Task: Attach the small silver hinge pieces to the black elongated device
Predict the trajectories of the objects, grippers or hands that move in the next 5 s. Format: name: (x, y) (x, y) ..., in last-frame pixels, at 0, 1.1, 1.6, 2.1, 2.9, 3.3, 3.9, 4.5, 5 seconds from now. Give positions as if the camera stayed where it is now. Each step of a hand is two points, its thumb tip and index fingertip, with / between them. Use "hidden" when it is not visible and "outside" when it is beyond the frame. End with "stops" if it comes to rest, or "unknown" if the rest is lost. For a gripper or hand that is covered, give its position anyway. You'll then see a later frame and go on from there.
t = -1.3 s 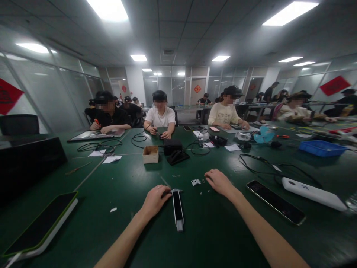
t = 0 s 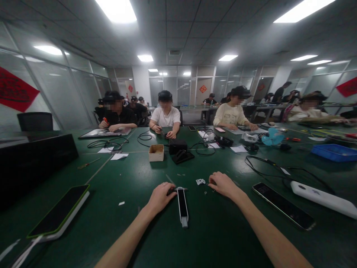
left hand: (176, 193)/(176, 189) (175, 195)/(175, 189) (173, 193)/(176, 184) (181, 196)/(183, 194) (176, 193)/(178, 192) (169, 194)/(171, 191) (172, 192)/(173, 191) stops
right hand: (210, 184)/(211, 185) (211, 184)/(213, 187) (191, 191)/(189, 194) (186, 193)/(185, 197) (186, 193)/(185, 193) (190, 190)/(188, 190) stops

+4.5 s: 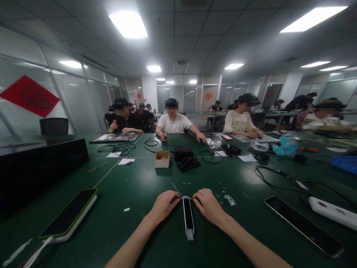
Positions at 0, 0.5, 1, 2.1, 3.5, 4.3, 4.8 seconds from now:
left hand: (178, 199)/(179, 199) (178, 200)/(180, 199) (179, 198)/(180, 198) (179, 201)/(180, 199) (188, 207)/(189, 207) (176, 200)/(178, 198) (178, 200)/(179, 199)
right hand: (195, 198)/(193, 200) (196, 197)/(193, 198) (225, 191)/(225, 194) (223, 200)/(219, 198) (192, 205)/(191, 205) (196, 200)/(193, 199) (195, 199)/(193, 200)

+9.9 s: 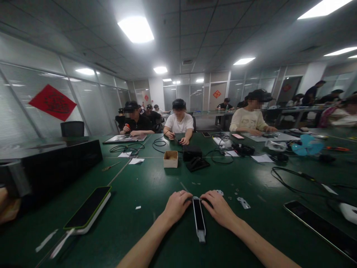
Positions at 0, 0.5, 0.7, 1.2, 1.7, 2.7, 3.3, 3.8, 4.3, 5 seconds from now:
wide silver hinge piece: (220, 192) (220, 192) (220, 192) (220, 192) (220, 192) (220, 192) (220, 192) (220, 190) (197, 200) (187, 201)
left hand: (189, 201)/(193, 198) (189, 201)/(193, 198) (189, 200)/(194, 197) (189, 200)/(193, 196) (189, 201)/(193, 196) (188, 200)/(192, 196) (187, 200)/(192, 195) (187, 201)/(191, 195) (197, 200)/(196, 197) (186, 198)/(187, 198)
right hand: (203, 200)/(200, 200) (203, 199)/(200, 198) (216, 188)/(212, 186) (243, 184)/(239, 183) (223, 191)/(220, 192) (229, 186)/(226, 186) (230, 190)/(226, 186) (223, 193)/(218, 192) (199, 211)/(193, 210) (207, 201)/(202, 200)

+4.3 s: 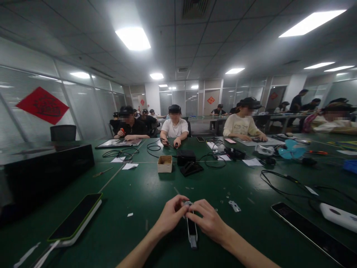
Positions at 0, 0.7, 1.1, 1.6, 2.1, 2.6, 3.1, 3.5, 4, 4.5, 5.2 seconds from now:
wide silver hinge piece: (187, 204) (179, 206) (178, 205) (179, 206) stops
long silver hinge piece: (234, 206) (234, 206) (234, 206) (234, 206) (234, 206) (234, 206) (234, 206) (228, 200) (219, 190) (197, 203) (195, 203)
left hand: (189, 205)/(189, 202) (179, 203)/(180, 203) (178, 202)/(179, 201) (179, 203)/(179, 202) (180, 202)/(181, 202) (181, 208)/(182, 205) stops
right hand: (191, 216)/(185, 215) (199, 206)/(195, 205) (198, 205)/(194, 205) (198, 205)/(195, 206) (197, 205)/(194, 205) (197, 205)/(194, 206) (199, 203)/(195, 202) (231, 204)/(229, 202) (218, 190)/(215, 189) (198, 202)/(197, 204) (198, 205)/(194, 203)

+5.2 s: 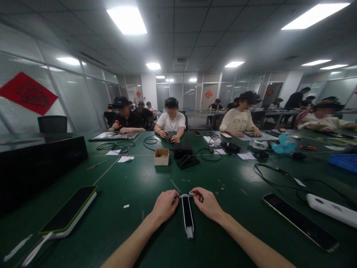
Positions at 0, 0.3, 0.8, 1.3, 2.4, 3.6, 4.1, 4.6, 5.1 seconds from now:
left hand: (177, 199)/(178, 199) (177, 199)/(178, 199) (177, 199)/(178, 199) (176, 199)/(179, 199) (177, 199)/(179, 197) (185, 203)/(188, 202) (177, 199)/(178, 198) stops
right hand: (194, 196)/(191, 195) (195, 197)/(191, 194) (194, 197)/(191, 193) (194, 198)/(190, 196) (219, 191)/(217, 190) (188, 201)/(186, 204) (197, 195)/(195, 195) stops

